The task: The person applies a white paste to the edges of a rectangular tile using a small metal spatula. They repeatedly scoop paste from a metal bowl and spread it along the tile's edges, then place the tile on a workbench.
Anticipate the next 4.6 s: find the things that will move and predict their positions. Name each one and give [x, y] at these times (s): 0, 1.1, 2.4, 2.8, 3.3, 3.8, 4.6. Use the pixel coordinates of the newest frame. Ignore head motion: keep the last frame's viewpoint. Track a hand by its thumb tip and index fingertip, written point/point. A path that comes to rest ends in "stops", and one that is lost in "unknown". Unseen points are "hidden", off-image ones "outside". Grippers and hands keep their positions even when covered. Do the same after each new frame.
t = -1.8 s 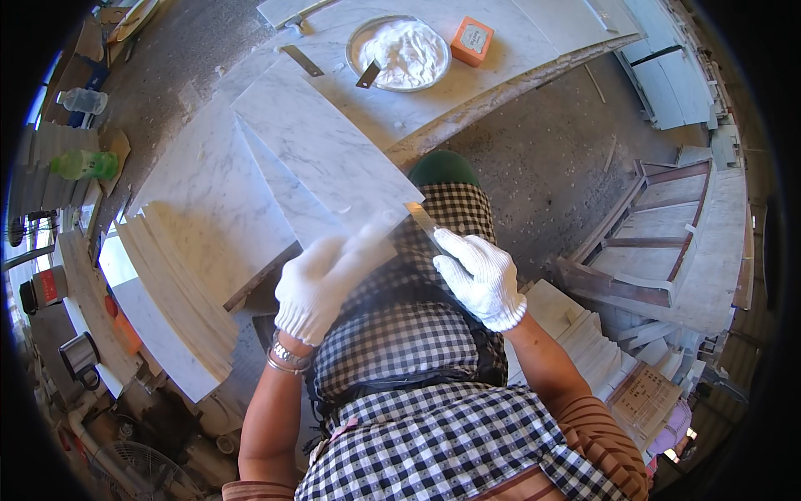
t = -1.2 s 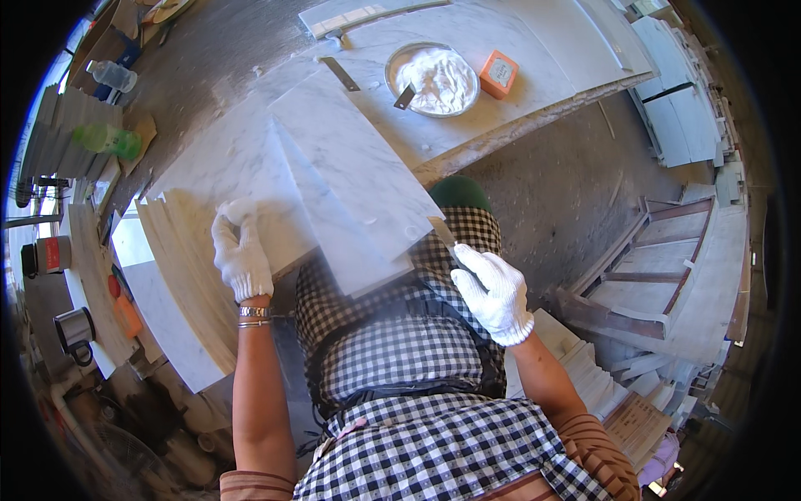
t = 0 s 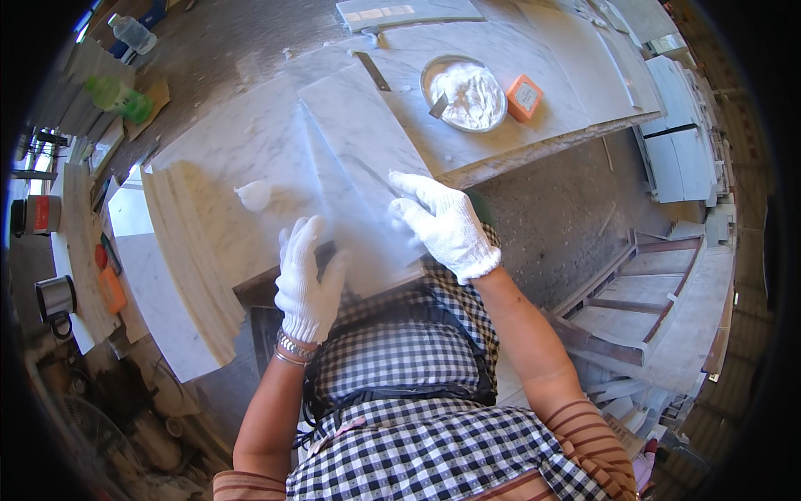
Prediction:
small flat metal spatula: [379, 179] [467, 203] [471, 207] [469, 206] [468, 205] [454, 242] [480, 215]
left hand: [341, 254]/[319, 220] [419, 243]/[382, 183] [422, 258]/[414, 210] [432, 262]/[428, 225] [426, 271]/[410, 217] [463, 277]/[457, 265] [405, 261]/[410, 246]
right hand: [399, 198]/[399, 172] [475, 227]/[471, 204] [478, 233]/[473, 211] [477, 234]/[472, 212] [477, 234]/[472, 212] [467, 273]/[475, 237] [484, 246]/[481, 224]

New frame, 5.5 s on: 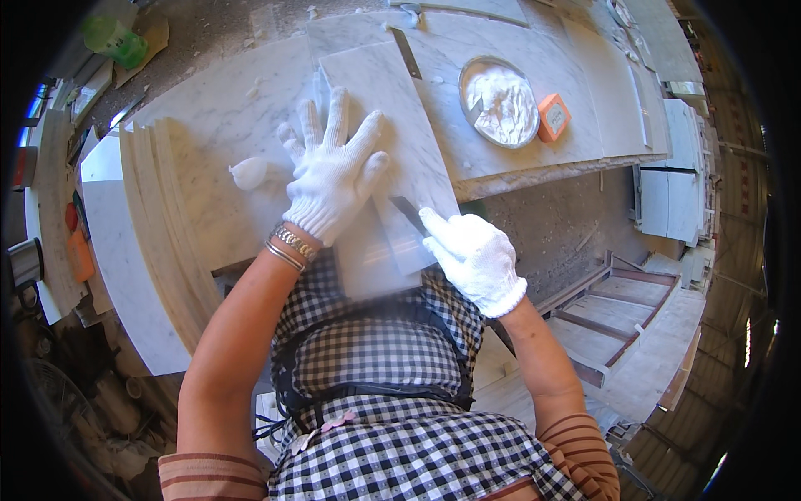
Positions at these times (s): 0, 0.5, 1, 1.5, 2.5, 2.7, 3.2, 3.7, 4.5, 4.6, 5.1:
small flat metal spatula: [411, 214] [409, 210] [400, 214] [395, 219] [500, 228] [485, 247] [448, 248] [439, 247] [431, 245] [444, 244] [502, 255]
left hand: [378, 158]/[374, 117] [381, 161]/[375, 121] [379, 160]/[377, 118] [380, 159]/[375, 118] [407, 253]/[416, 213] [391, 338]/[415, 309] [368, 239]/[389, 163] [364, 229]/[391, 170] [361, 226]/[388, 168] [363, 227]/[388, 167] [421, 333]/[432, 276]
right hand: [433, 244]/[428, 212] [428, 241]/[421, 208] [429, 234]/[421, 205] [427, 233]/[416, 207] [493, 256]/[502, 223] [484, 269]/[483, 255] [462, 268]/[462, 244] [450, 271]/[444, 245] [452, 268]/[446, 243] [448, 269]/[443, 243] [495, 274]/[502, 249]

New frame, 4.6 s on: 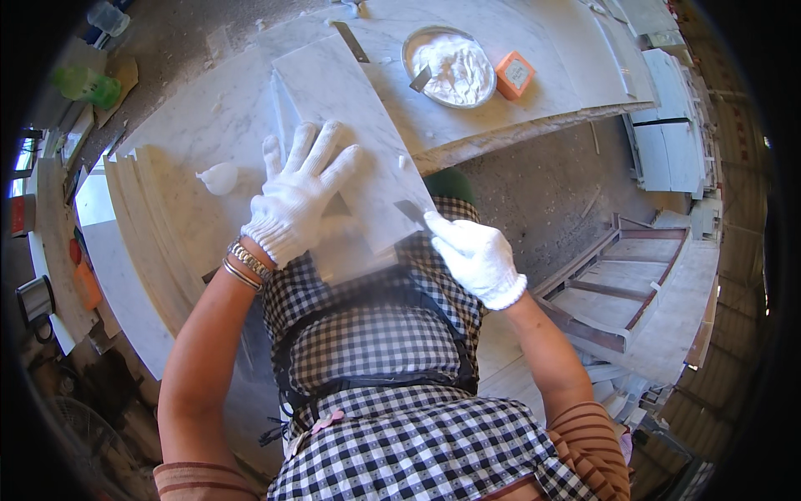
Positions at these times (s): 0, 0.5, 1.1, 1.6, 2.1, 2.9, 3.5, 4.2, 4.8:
small flat metal spatula: [414, 214] [478, 217] [459, 223] [422, 194] [476, 83] [479, 87] stops
small folded piece of sandpaper: [353, 9] [353, 9] [353, 9] [353, 9] [353, 9] [364, 11] [378, 164] [331, 156] [358, 200]
left hand: [339, 214]/[351, 151] [413, 312]/[415, 252] [428, 321]/[438, 282] [423, 324]/[431, 281] [351, 193]/[327, 132] [362, 174]/[327, 123] [324, 152]/[313, 114] [317, 153]/[313, 114] [316, 150]/[317, 115]
right hand: [431, 243]/[420, 217] [481, 242]/[484, 214] [464, 253]/[468, 224] [441, 222]/[438, 194] [479, 100]/[479, 89] [351, 35]/[358, 24] [396, 184]/[385, 160] [363, 193]/[350, 172] [382, 224]/[368, 199]

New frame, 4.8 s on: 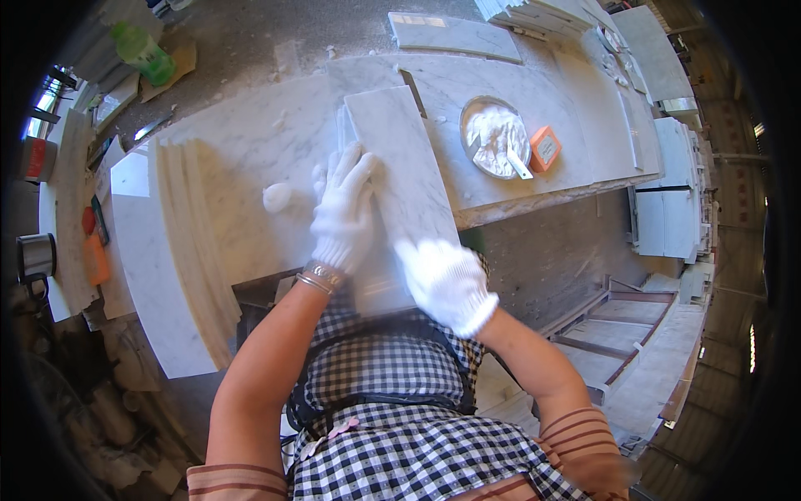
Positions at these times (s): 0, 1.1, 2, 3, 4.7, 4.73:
small folded piece of sandpaper: [400, 244] [398, 216] [437, 263] [430, 305] [425, 187] [425, 187]
left hand: [364, 189]/[372, 157] [364, 189]/[375, 161] [361, 185]/[372, 159] [358, 184]/[371, 157] [382, 193]/[363, 150] [383, 194]/[364, 151]
right hand: [414, 268]/[405, 244] [414, 252]/[406, 231] [447, 286]/[441, 263] [441, 316]/[432, 300] [422, 198]/[419, 185] [423, 204]/[420, 191]

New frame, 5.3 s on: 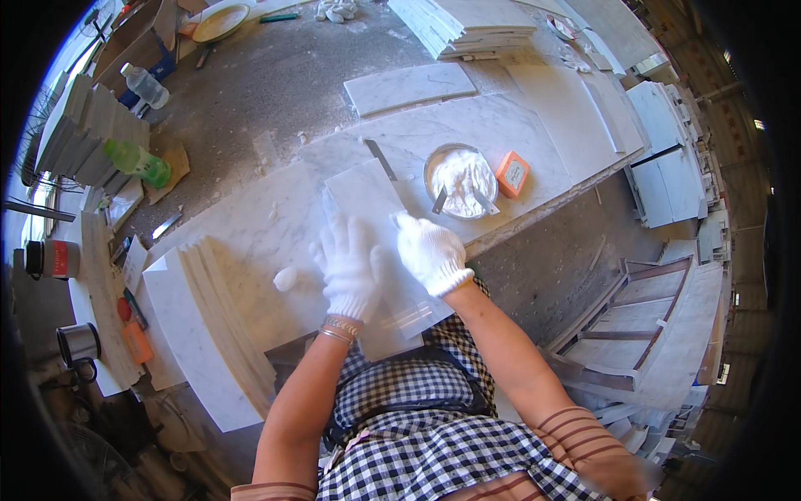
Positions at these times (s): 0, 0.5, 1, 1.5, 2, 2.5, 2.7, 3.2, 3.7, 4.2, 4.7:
rectangular white marble tile: [379, 244] [379, 244] [379, 244] [379, 244] [392, 242] [394, 245] [385, 267] [216, 326] [198, 333] [188, 337] [185, 340]
small folded piece of sandpaper: [398, 218] [415, 232] [432, 264] [401, 158] [401, 165] stops
right hand: [403, 232]/[401, 225] [420, 250]/[417, 239] [439, 279]/[435, 261] [414, 164]/[419, 141] [438, 287]/[451, 262] [424, 285]/[424, 285] [425, 329]/[414, 311] [420, 326]/[414, 312] [417, 331]/[412, 320] [410, 346]/[407, 334] [407, 357]/[404, 339]

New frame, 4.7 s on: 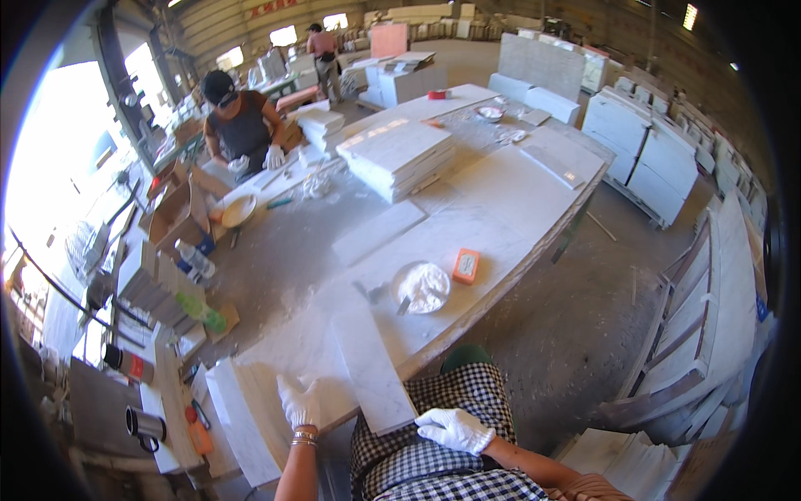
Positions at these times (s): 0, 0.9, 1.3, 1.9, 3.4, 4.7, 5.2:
left hand: [315, 382]/[277, 373] [318, 376]/[307, 368] [319, 377]/[308, 369] [306, 387]/[300, 384] [324, 381]/[313, 379] stops
right hand: [419, 432]/[418, 421] [424, 436]/[424, 424] [424, 436]/[425, 425] [427, 417]/[425, 412] [415, 419]/[419, 407] [444, 389]/[436, 398] [419, 425]/[436, 382]

